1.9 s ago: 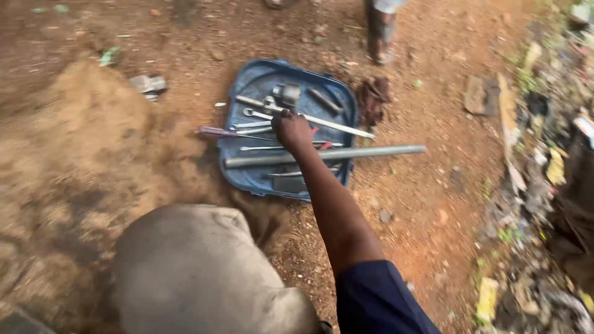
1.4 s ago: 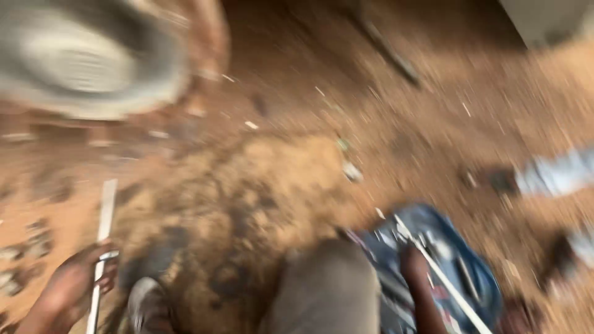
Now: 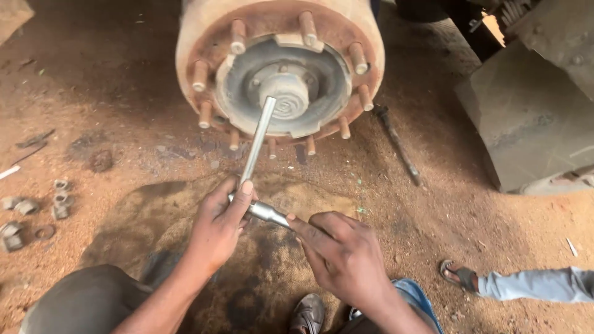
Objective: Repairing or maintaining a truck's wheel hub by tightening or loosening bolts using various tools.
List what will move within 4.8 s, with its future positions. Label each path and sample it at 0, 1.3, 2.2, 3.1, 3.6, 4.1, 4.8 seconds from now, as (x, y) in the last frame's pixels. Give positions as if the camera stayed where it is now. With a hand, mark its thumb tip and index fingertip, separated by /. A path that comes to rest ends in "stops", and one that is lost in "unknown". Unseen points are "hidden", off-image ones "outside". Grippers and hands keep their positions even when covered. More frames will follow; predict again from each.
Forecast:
chrome sliding T-handle wrench with extension: (252, 204) (284, 201) (320, 142) (291, 141) (299, 136) (279, 142) (259, 140)
small chrome socket: hidden (219, 164) (323, 78) (278, 71) (296, 69) (280, 76) (260, 72)
left hand: (248, 184)/(254, 204) (272, 222)/(251, 184) (198, 111)/(154, 84) (254, 210)/(244, 191) (189, 81)/(141, 50) (253, 216)/(230, 180) (145, 125)/(96, 107)
right hand: (306, 242)/(296, 223) (280, 201)/(275, 196) (318, 125)/(315, 120) (291, 131)/(301, 105) (300, 116)/(295, 110) (259, 134)/(286, 98) (259, 121)/(258, 120)

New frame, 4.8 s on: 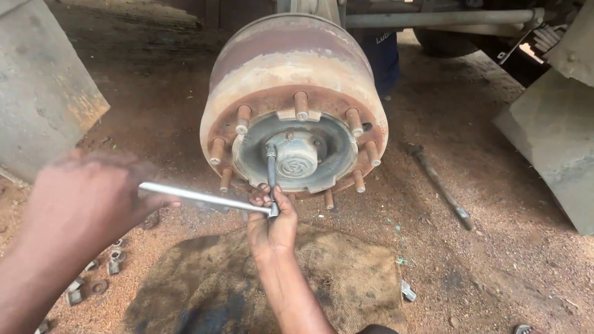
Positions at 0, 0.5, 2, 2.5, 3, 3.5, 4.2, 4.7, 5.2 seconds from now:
chrome sliding T-handle wrench with extension: (273, 211) (267, 216) (258, 213) (265, 217) (261, 219) (254, 222) (267, 203) (275, 226) (279, 217)
small chrome socket: (271, 149) (268, 156) (250, 167) (262, 170) (254, 167) (252, 167) (269, 175) (280, 168) (287, 167)
left hand: (169, 212)/(132, 199) (172, 197)/(142, 171) (220, 285)/(215, 244) (180, 226)/(164, 210) (179, 200)/(180, 190) (176, 207)/(183, 195) (181, 281)/(175, 258) (196, 241)/(189, 226) (207, 168)/(192, 174)
right hand: (275, 190)/(274, 189) (272, 195)/(267, 192) (252, 212)/(262, 183) (271, 197)/(266, 187) (271, 197)/(264, 185) (266, 199)/(270, 184) (256, 212)/(269, 189) (283, 201)/(280, 187) (286, 193)/(286, 182)

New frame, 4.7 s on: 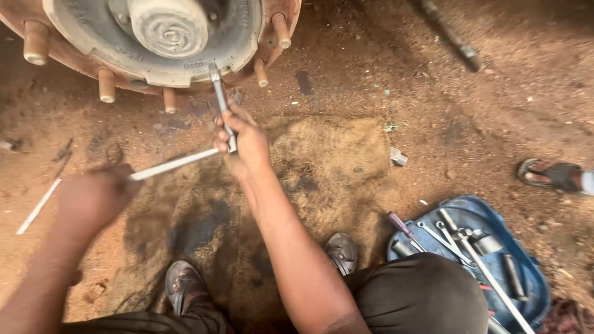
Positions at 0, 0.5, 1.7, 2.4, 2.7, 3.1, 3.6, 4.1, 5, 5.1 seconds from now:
chrome sliding T-handle wrench with extension: (231, 147) (222, 136) (256, 123) (265, 116) (287, 160) (256, 152) (268, 124) (277, 113) (307, 124) (292, 117)
small chrome socket: (214, 71) (211, 66) (251, 27) (243, 34) (241, 64) (225, 58) (246, 41) (259, 49) (263, 55) (251, 56)
left hand: (142, 183)/(131, 168) (78, 92)/(61, 106) (104, 83)/(123, 44) (174, 229)/(166, 196) (213, 223)/(211, 219) (222, 161)/(225, 159) (95, 87)/(122, 92) (269, 158)/(265, 138) (243, 119)/(257, 104) (258, 104)/(271, 78)
right hand: (225, 115)/(220, 97) (224, 103)/(224, 89) (263, 85)/(257, 74) (253, 106)/(262, 63) (263, 134)/(256, 90) (248, 128)/(244, 106) (270, 96)/(260, 85) (252, 130)/(234, 87) (311, 110)/(303, 98) (299, 101)/(306, 83)

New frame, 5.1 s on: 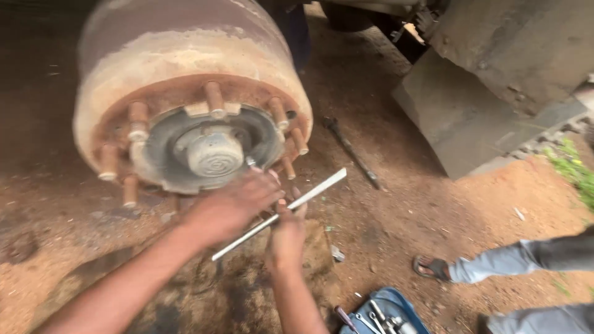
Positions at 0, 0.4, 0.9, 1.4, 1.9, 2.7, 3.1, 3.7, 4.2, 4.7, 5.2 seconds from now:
chrome sliding T-handle wrench with extension: (281, 213) (294, 216) (295, 223) (289, 227) (290, 229) (289, 230) (284, 230) (286, 227) (281, 231) (308, 249) (297, 252)
small chrome socket: (251, 163) (266, 161) (267, 165) (264, 164) (266, 165) (267, 162) (261, 162) (264, 160) (262, 163) (289, 183) (249, 206)
left hand: (253, 201)/(269, 184) (287, 201)/(291, 202) (297, 203)/(288, 197) (281, 197)/(282, 196) (286, 199)/(287, 199) (288, 201)/(285, 197) (280, 199)/(284, 196) (287, 202)/(280, 196) (274, 204)/(277, 197) (262, 195)/(282, 190) (240, 198)/(245, 198)
right hand: (287, 201)/(289, 186) (252, 272)/(249, 241) (335, 227)/(322, 226) (281, 257)/(270, 256) (301, 239)/(300, 229) (306, 241)/(300, 235) (271, 273)/(265, 275) (264, 258)/(258, 253) (280, 253)/(243, 241) (302, 230)/(299, 224) (285, 240)/(283, 233)

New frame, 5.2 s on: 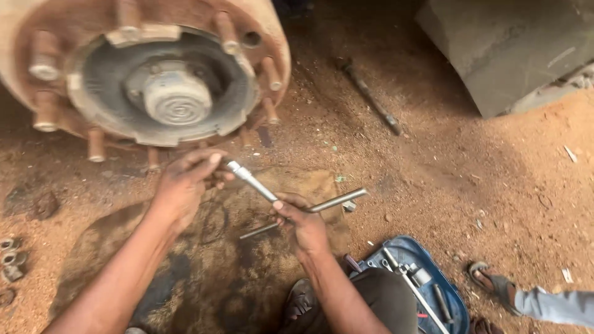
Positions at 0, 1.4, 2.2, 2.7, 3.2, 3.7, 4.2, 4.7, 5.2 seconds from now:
chrome sliding T-handle wrench with extension: (290, 215) (277, 229) (222, 177) (231, 153) (250, 174) (249, 173) (252, 146) (259, 167) (263, 172)
small chrome socket: (236, 168) (239, 193) (202, 96) hidden hidden hidden (216, 89) stops
left hand: (221, 159)/(230, 159) (221, 210)/(226, 207) (90, 125)/(110, 124) (217, 140)/(231, 123) (229, 135)/(232, 130) (233, 128)/(239, 127) (247, 138)/(262, 128) (251, 136)/(262, 129) (249, 139)/(261, 134)
right hand: (276, 203)/(276, 195) (275, 231)/(271, 216) (224, 146)/(213, 135) (219, 146)/(261, 111) (273, 187)/(286, 148) (264, 180)/(277, 139) (254, 160)/(246, 139) (235, 215)/(234, 188) (229, 228)/(221, 191)

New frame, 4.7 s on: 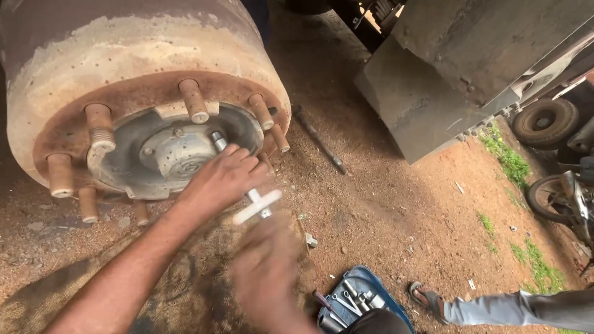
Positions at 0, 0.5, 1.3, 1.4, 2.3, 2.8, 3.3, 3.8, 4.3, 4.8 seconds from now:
chrome sliding T-handle wrench with extension: (260, 206) (265, 210) (264, 213) (260, 212) (255, 223) (258, 222) (279, 224) (312, 243) (289, 254) (283, 267)
small chrome socket: (218, 140) (221, 139) (217, 144) (218, 142) (222, 147) (221, 144) (240, 163) (267, 199) (245, 217) (245, 237)
left hand: (247, 177)/(258, 170) (242, 180)/(254, 175) (252, 179)/(251, 178) (258, 178)/(252, 178) (256, 185)/(252, 183) (251, 185)/(251, 180) (231, 176)/(238, 168) (256, 194)/(260, 190) (218, 229)/(216, 231) (247, 245)/(245, 245)
right hand: (241, 254)/(243, 228) (244, 267)/(236, 232) (280, 228)/(283, 195) (238, 260)/(230, 232) (285, 233)/(280, 223) (275, 236)/(248, 232) (280, 209)/(268, 202) (312, 235)/(298, 227) (280, 248)/(273, 239) (275, 264)/(266, 256)

